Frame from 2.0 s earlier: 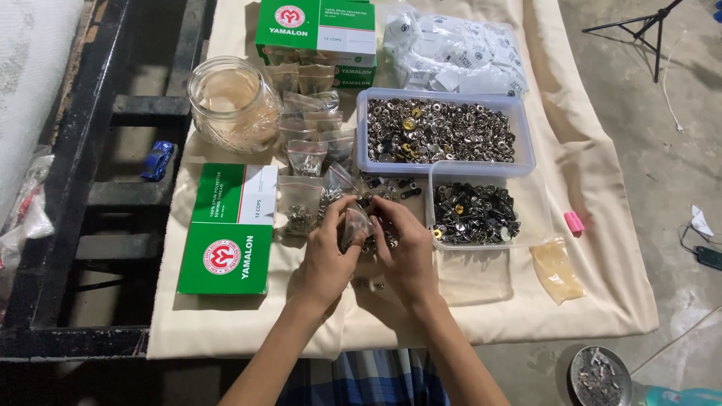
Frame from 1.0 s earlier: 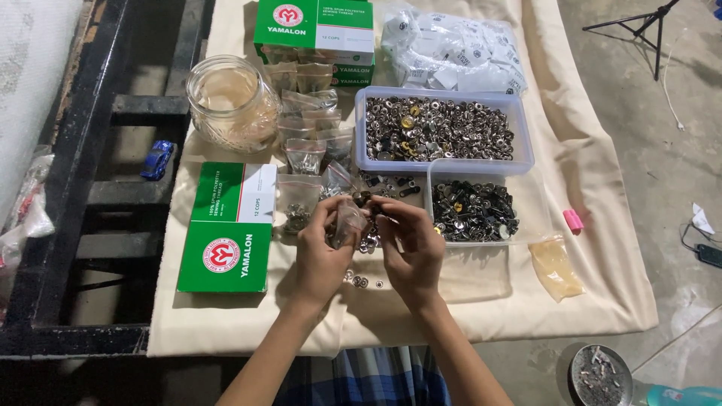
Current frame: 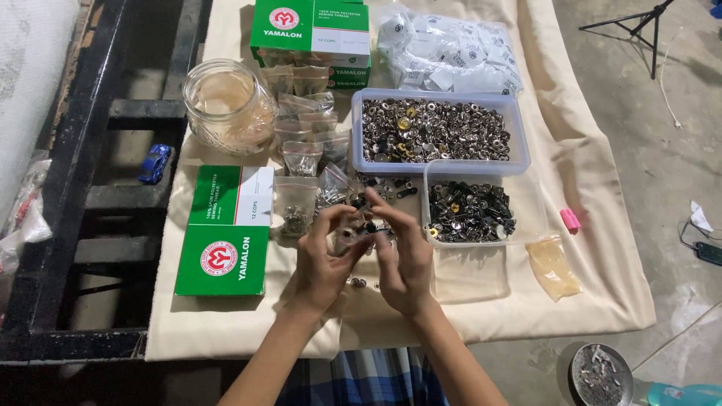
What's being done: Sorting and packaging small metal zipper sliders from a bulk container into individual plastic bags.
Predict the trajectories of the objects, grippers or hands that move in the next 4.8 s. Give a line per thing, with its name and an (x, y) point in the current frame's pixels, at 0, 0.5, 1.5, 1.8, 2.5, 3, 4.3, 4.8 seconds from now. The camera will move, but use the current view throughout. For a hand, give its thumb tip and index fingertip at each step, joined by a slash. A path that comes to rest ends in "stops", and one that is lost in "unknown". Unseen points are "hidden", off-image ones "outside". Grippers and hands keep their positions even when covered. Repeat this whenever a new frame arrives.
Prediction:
small clear zip bag: (351, 236) (330, 229) (328, 229) (322, 222) (331, 221) (337, 220) stops
small clear tub of dark zipper sliders: (484, 204) (484, 204) (484, 204) (484, 204) (484, 204) (484, 204) (481, 204) (449, 206)
left hand: (377, 241)/(356, 211) (355, 230)/(330, 200) (352, 229)/(338, 202) (329, 226)/(326, 201) (345, 220)/(333, 198) (346, 215)/(342, 197) (350, 223)/(350, 203) (346, 223)/(344, 198)
right hand: (379, 232)/(369, 210) (393, 228)/(391, 199) (385, 227)/(387, 206) (365, 236)/(367, 215) (396, 216)/(395, 191) (374, 217)/(372, 194) (402, 226)/(427, 223) (404, 231)/(387, 216)

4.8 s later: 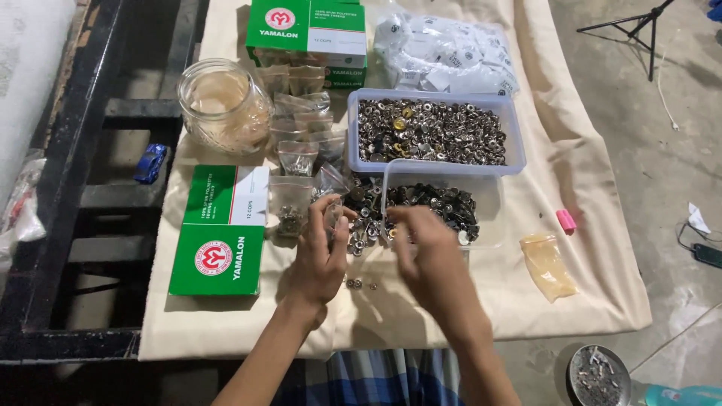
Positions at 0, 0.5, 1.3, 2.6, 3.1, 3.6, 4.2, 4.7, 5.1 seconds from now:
small clear zip bag: (334, 222) (357, 240) (345, 234) (352, 232) (357, 236) (358, 233) (336, 231) (357, 229) (363, 234)
left hand: (342, 223)/(339, 198) (357, 242)/(367, 199) (358, 248)/(354, 202) (373, 241)/(348, 192) (382, 250)/(372, 214) (380, 242)/(365, 215) (332, 197)/(334, 195) (379, 232)/(365, 198) (390, 243)/(371, 210)
right hand: (399, 231)/(383, 216) (402, 220)/(395, 212) (406, 199)/(398, 192) (398, 200)/(407, 194) (379, 231)/(373, 225) (375, 228)/(365, 212) (421, 212)/(420, 198) (419, 197)/(421, 186) (381, 219)/(383, 205)

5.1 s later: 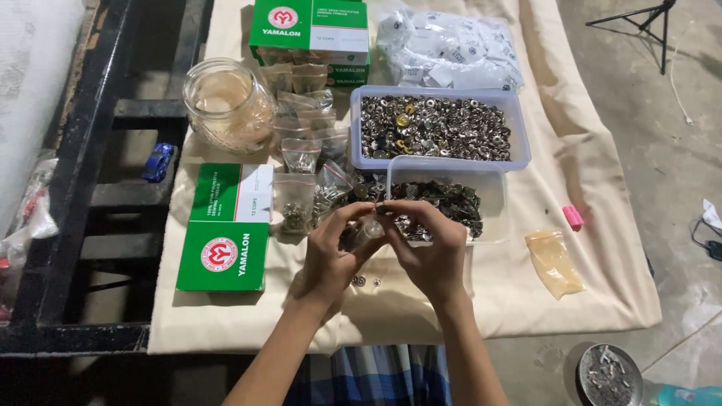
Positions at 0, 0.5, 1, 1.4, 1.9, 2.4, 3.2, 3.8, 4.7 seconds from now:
small clear zip bag: (364, 231) (354, 219) (349, 218) (356, 223) (361, 225) (371, 233) (357, 233) (356, 218) (363, 225)
left hand: (391, 240)/(372, 207) (378, 226)/(364, 193) (344, 221)/(355, 183) (381, 232)/(366, 210) (385, 234)/(371, 215) (394, 242)/(375, 215) (386, 233)/(368, 225) (353, 220)/(366, 204) (378, 230)/(372, 202)
right hand: (381, 216)/(383, 202) (426, 186)/(424, 183) (422, 198)/(426, 181) (421, 197)/(422, 185) (422, 190)/(424, 182) (423, 209)/(428, 197) (422, 217)/(440, 199) (454, 200)/(441, 187) (428, 196)/(430, 184)

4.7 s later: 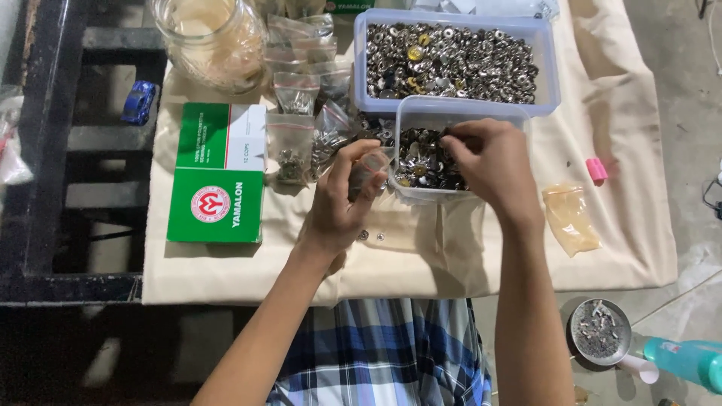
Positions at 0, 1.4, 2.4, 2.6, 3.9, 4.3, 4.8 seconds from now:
small clear zip bag: (369, 173) (364, 170) (354, 171) (348, 168) (355, 166) (368, 165) (365, 169)
left hand: (385, 178)/(380, 147) (390, 188)/(373, 143) (372, 162)/(352, 152) (336, 165)/(348, 140) (369, 168)/(367, 130) (382, 173)/(381, 136) (392, 176)/(374, 139)
right hand: (442, 142)/(445, 128) (393, 183)/(383, 132) (441, 185)/(446, 181) (444, 155)/(445, 150) (447, 159)/(450, 155) (454, 120)/(445, 123) (440, 126)/(453, 115)

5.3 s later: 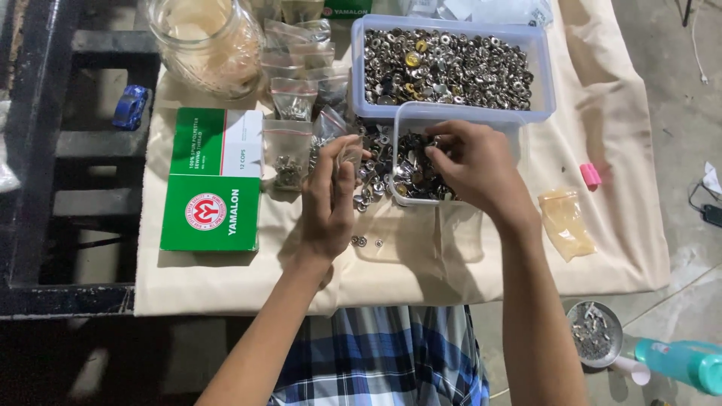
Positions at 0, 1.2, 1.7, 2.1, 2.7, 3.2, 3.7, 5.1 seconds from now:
small clear zip bag: (347, 166) (367, 171) (351, 167) (353, 169) (363, 169) (375, 175) (362, 173) (363, 178)
left hand: (344, 165)/(357, 140) (381, 182)/(366, 146) (352, 167)/(361, 143) (356, 167)/(364, 143) (372, 173)/(369, 142) (396, 190)/(373, 148) (358, 168)/(371, 155) (354, 165)/(374, 161)
right hand: (430, 151)/(426, 131) (405, 148)/(387, 149) (403, 178)/(404, 145) (436, 155)/(428, 145) (416, 142)/(412, 138) (393, 173)/(381, 142) (459, 166)/(461, 175) (455, 158)/(444, 137)

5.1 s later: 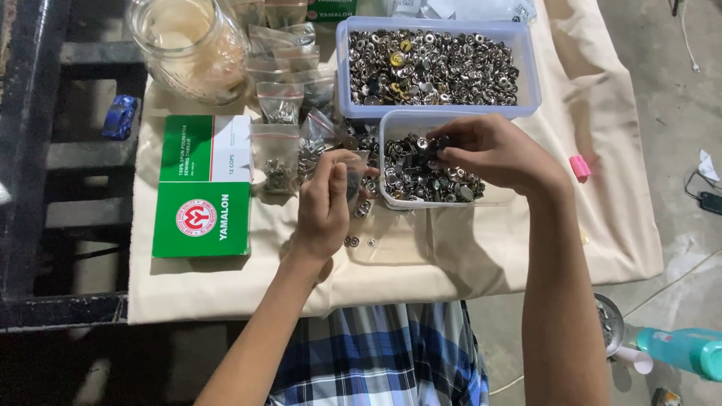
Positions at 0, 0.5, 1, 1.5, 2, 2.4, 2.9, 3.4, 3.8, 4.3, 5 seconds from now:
left hand: (339, 166)/(361, 161) (331, 164)/(351, 157) (336, 169)/(352, 158) (332, 174)/(359, 155) (338, 173)/(359, 154) (338, 175)/(357, 154) (334, 174)/(357, 154) (334, 175)/(355, 153) (350, 177)/(368, 159) stops
right hand: (442, 155)/(431, 135) (443, 149)/(434, 142) (424, 177)/(419, 158) (437, 165)/(439, 149) (443, 169)/(434, 153) (428, 177)/(423, 163) (446, 166)/(439, 153) (423, 164)/(424, 154) (450, 166)/(445, 166) (411, 207)/(430, 162) (427, 166)/(429, 154)

